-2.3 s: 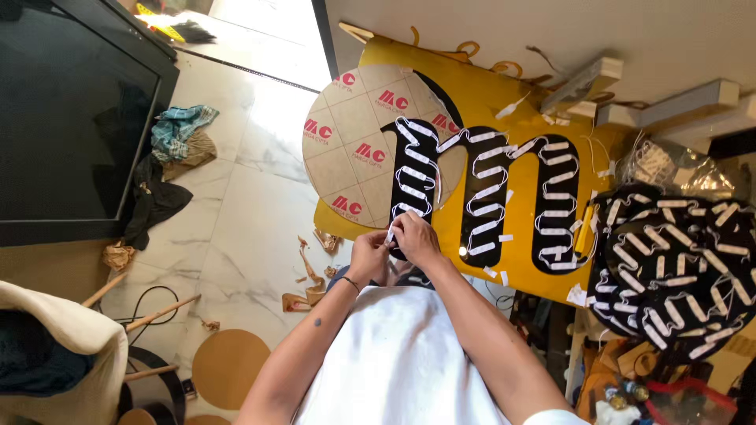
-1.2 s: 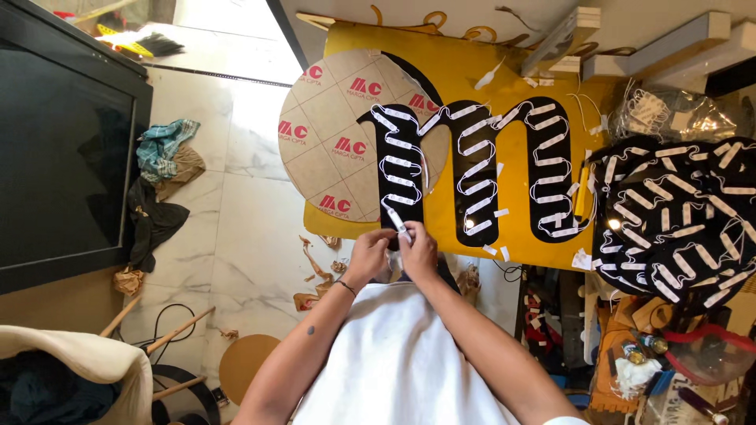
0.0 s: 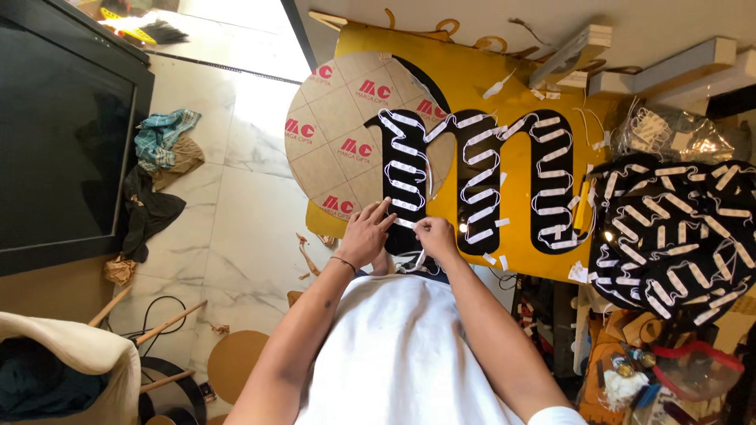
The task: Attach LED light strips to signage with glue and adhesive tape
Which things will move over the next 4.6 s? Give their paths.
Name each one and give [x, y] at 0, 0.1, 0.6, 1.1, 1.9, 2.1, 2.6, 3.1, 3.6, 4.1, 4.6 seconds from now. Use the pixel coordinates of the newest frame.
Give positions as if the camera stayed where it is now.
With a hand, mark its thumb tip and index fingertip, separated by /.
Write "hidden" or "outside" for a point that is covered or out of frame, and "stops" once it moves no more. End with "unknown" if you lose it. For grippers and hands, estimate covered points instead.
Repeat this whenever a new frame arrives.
left hand: [385, 236]/[394, 217] [385, 236]/[395, 218] [387, 237]/[395, 221] [385, 238]/[394, 221] [387, 239]/[395, 221] [392, 244]/[396, 214] [411, 266]/[409, 256] [417, 273]/[418, 264] [416, 274]/[418, 263] [401, 260]/[408, 253] [400, 244]/[404, 245]
right hand: [417, 227]/[413, 229] [416, 227]/[413, 228] [415, 230]/[415, 232] [413, 229]/[414, 232] [416, 233]/[422, 241] [423, 232]/[429, 239] [421, 250]/[423, 244] [422, 257]/[423, 257] [441, 280]/[439, 285] [470, 283]/[472, 284] [435, 277]/[432, 274]

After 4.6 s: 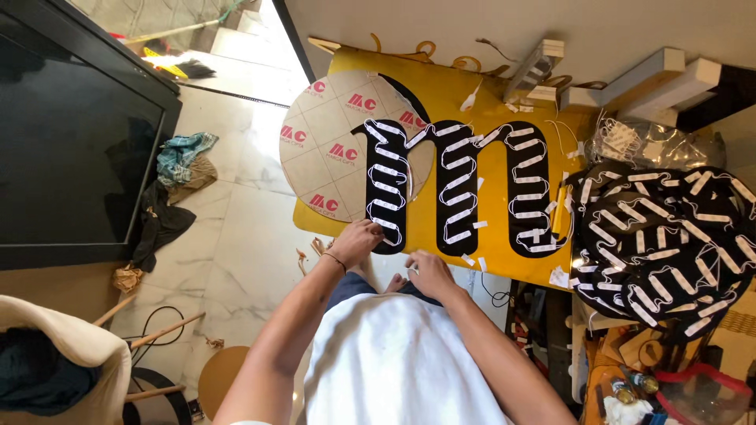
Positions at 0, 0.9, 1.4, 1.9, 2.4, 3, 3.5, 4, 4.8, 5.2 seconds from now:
long white LED module string: [457, 183] [458, 181] [457, 182] [457, 182] [457, 181] [458, 181] [457, 180] [458, 181] [465, 174] [467, 166]
left hand: [379, 238]/[383, 240] [373, 237]/[370, 237] [371, 234]/[368, 236] [373, 236]/[376, 232] [370, 234]/[375, 234] [370, 237]/[370, 234] [339, 261]/[338, 262] [376, 239]/[378, 251] [387, 230]/[384, 242] [390, 220]/[385, 238]
right hand: [411, 271]/[409, 267] [394, 245]/[395, 244] [393, 245]/[394, 243] [395, 247]/[396, 244] [394, 248]/[395, 244] [393, 246]/[394, 244] [425, 274]/[425, 272] [480, 344]/[479, 346] [554, 208]/[565, 196] [557, 213]/[564, 206]

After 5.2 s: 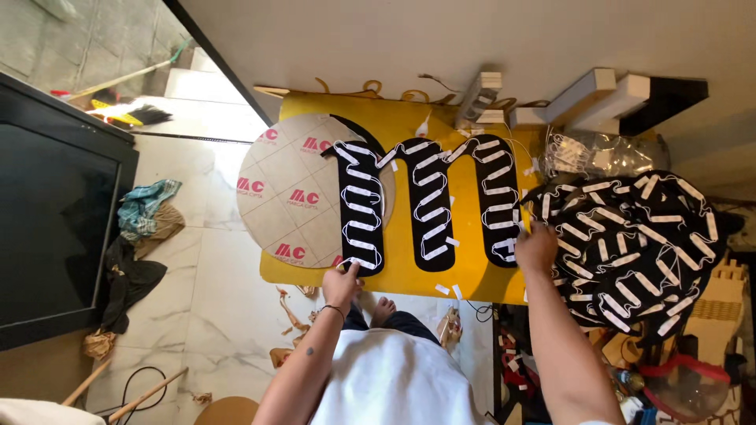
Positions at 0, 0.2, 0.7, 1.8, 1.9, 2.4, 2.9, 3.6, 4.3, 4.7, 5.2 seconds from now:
black letter m sign panel: [430, 203] [431, 200] [433, 193] [427, 188] stops
yellow utility knife: [526, 221] [521, 250] [451, 308] [344, 258] [342, 258] [340, 259] [341, 258] [339, 259] [351, 261] [374, 313] [448, 329]
short white LED module piece: hidden hidden hidden [325, 264] [325, 264] [325, 264] [325, 264] [325, 264] [328, 261] [325, 294] [424, 295]
left hand: [361, 263]/[359, 281] [357, 258]/[353, 277] [346, 261]/[339, 269] [339, 246]/[339, 244] [341, 247]/[340, 244] [342, 245]/[340, 244] [343, 245]/[340, 242] [343, 245]/[341, 242] [340, 241]/[339, 239] [324, 282]/[323, 288] [412, 261]/[412, 259]
right hand: [523, 233]/[528, 225] [515, 261]/[519, 253] [450, 318]/[449, 306] [337, 264]/[346, 264] [336, 265]/[345, 264] [332, 264]/[344, 263] [333, 265]/[344, 263] [331, 270]/[345, 263] [341, 268]/[351, 264] [365, 320]/[364, 316] [435, 322]/[432, 327]

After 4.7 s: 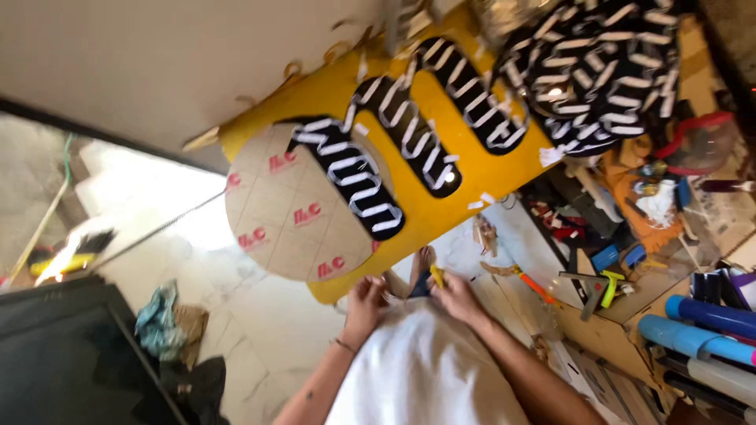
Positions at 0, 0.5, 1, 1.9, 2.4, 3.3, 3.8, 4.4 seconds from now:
black letter m sign panel: [408, 136] [408, 136] [408, 136] [424, 137] [420, 158] [431, 159] [424, 140] [424, 140]
long white LED module string: [408, 133] [408, 133] [408, 133] [421, 135] [418, 159] [428, 166] [422, 154] [424, 148]
yellow utility knife: [437, 276] [514, 249] [686, 35] [580, 202] [566, 177] [533, 134] stops
short white LED module piece: [387, 289] [477, 235] [628, 49] hidden hidden hidden hidden hidden
left hand: [380, 280]/[381, 285] [448, 214]/[445, 212] [407, 257]/[407, 250] [459, 178]/[451, 175] [447, 209]/[438, 208] [486, 164]/[479, 154] [486, 129]/[480, 119] [486, 123]/[479, 113]
right hand: [432, 287]/[430, 284] [500, 250]/[500, 256] [650, 40]/[645, 60] [587, 216]/[578, 210] [568, 188]/[560, 184] [498, 127]/[493, 117] [486, 121]/[486, 118] [489, 120]/[487, 112]

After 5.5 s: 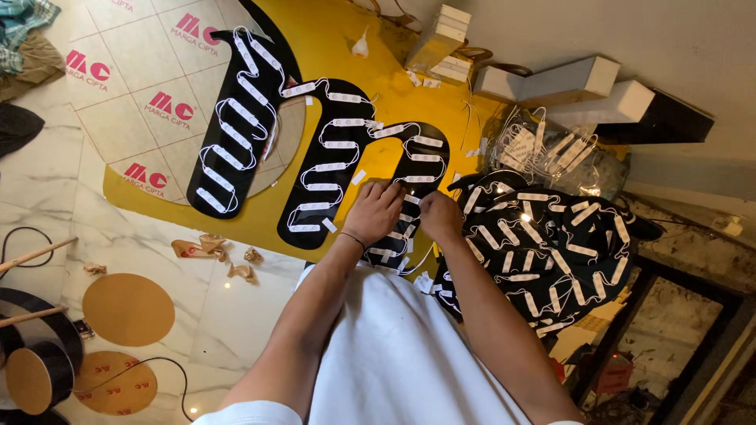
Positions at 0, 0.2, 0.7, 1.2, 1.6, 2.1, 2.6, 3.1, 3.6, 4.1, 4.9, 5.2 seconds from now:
left hand: [404, 205]/[401, 196] [403, 204]/[403, 193] [404, 204]/[402, 196] [404, 205]/[402, 195] [404, 205]/[403, 194] [402, 203]/[404, 194] [404, 195]/[402, 195] [405, 196]/[399, 200] [407, 199]/[402, 202] [406, 224]/[410, 200] [387, 227]/[392, 209] [390, 220]/[387, 210]
right hand: [420, 202]/[421, 205] [422, 202]/[422, 205] [423, 203]/[422, 207] [423, 203]/[424, 207] [423, 206]/[423, 208] [424, 204]/[423, 200] [422, 201]/[423, 198] [422, 198]/[424, 195] [420, 196]/[425, 196] [430, 224]/[433, 211] [404, 225]/[409, 213] [402, 222]/[410, 218]

